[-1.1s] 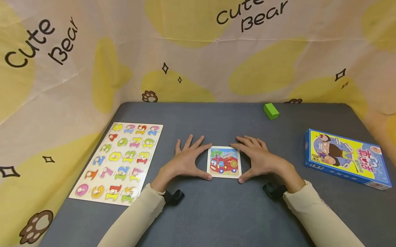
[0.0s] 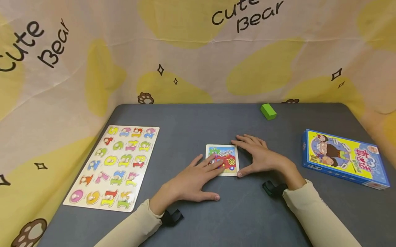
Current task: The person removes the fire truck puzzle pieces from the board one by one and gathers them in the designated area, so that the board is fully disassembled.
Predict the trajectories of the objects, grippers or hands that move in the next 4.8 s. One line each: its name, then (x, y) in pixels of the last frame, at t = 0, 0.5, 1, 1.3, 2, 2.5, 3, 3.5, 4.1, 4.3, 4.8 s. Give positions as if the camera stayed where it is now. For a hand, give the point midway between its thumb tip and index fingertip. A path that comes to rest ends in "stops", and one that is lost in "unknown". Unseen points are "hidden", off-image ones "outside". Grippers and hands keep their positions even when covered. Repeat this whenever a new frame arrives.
blue and green corner puzzle piece: (213, 151) (213, 151) (213, 151) (213, 151) (213, 151) (213, 150) (216, 149) (221, 147) stops
blue and red corner puzzle piece: (231, 152) (231, 152) hidden hidden hidden (230, 152) (233, 153) (235, 158) stops
right hand: (232, 157) (227, 153) (212, 150) (209, 151) (213, 149) (226, 149) (232, 153) (237, 158) (233, 151) (227, 148) (222, 147)

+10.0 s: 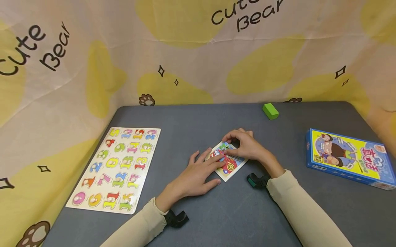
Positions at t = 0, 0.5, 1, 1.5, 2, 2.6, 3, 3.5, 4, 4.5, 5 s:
blue and green corner puzzle piece: (225, 146) (226, 144) (229, 128) (227, 124) (223, 120) stops
blue and red corner puzzle piece: (239, 159) (239, 159) (239, 159) (239, 159) (239, 159) (239, 159) (239, 159) (238, 158) (236, 154) stops
left hand: (221, 172) (221, 173) (221, 174) (221, 174) (221, 174) (221, 173) (221, 172) (211, 161) (211, 166) stops
right hand: (221, 148) (222, 146) (226, 128) (226, 124) (223, 120) (225, 117) (235, 141) (239, 157) (240, 152) (236, 157) (235, 160)

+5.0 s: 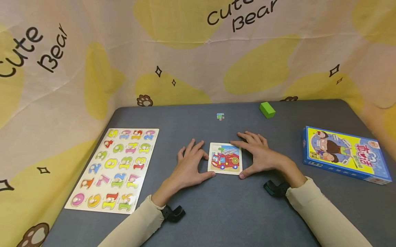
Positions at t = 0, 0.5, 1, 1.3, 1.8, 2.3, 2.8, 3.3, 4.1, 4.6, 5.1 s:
left hand: (209, 167) (210, 169) (222, 177) stops
right hand: (233, 159) (234, 159) (233, 156) (234, 157) (231, 151) (222, 151) stops

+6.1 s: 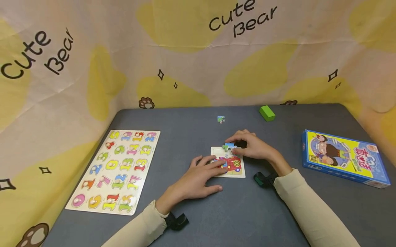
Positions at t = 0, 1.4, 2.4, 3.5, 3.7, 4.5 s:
blue and green edge puzzle piece: (229, 147) (235, 120) stops
right hand: (227, 148) (234, 118) (234, 118) (236, 120) (237, 121) (233, 150)

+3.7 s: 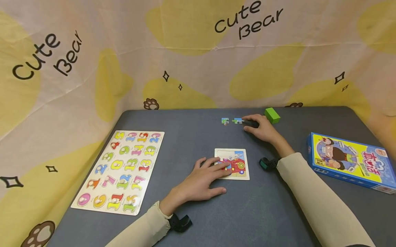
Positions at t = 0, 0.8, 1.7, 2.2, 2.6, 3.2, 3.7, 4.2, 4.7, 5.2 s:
blue and red corner puzzle piece: (239, 155) (239, 155) (239, 155) (239, 155) (240, 155) (240, 154) (241, 151) (252, 139) (252, 131) (252, 127)
right hand: (242, 123) (237, 152) (236, 160) (235, 160) (235, 156) (236, 156) (238, 152) (250, 139) (251, 129) (251, 126)

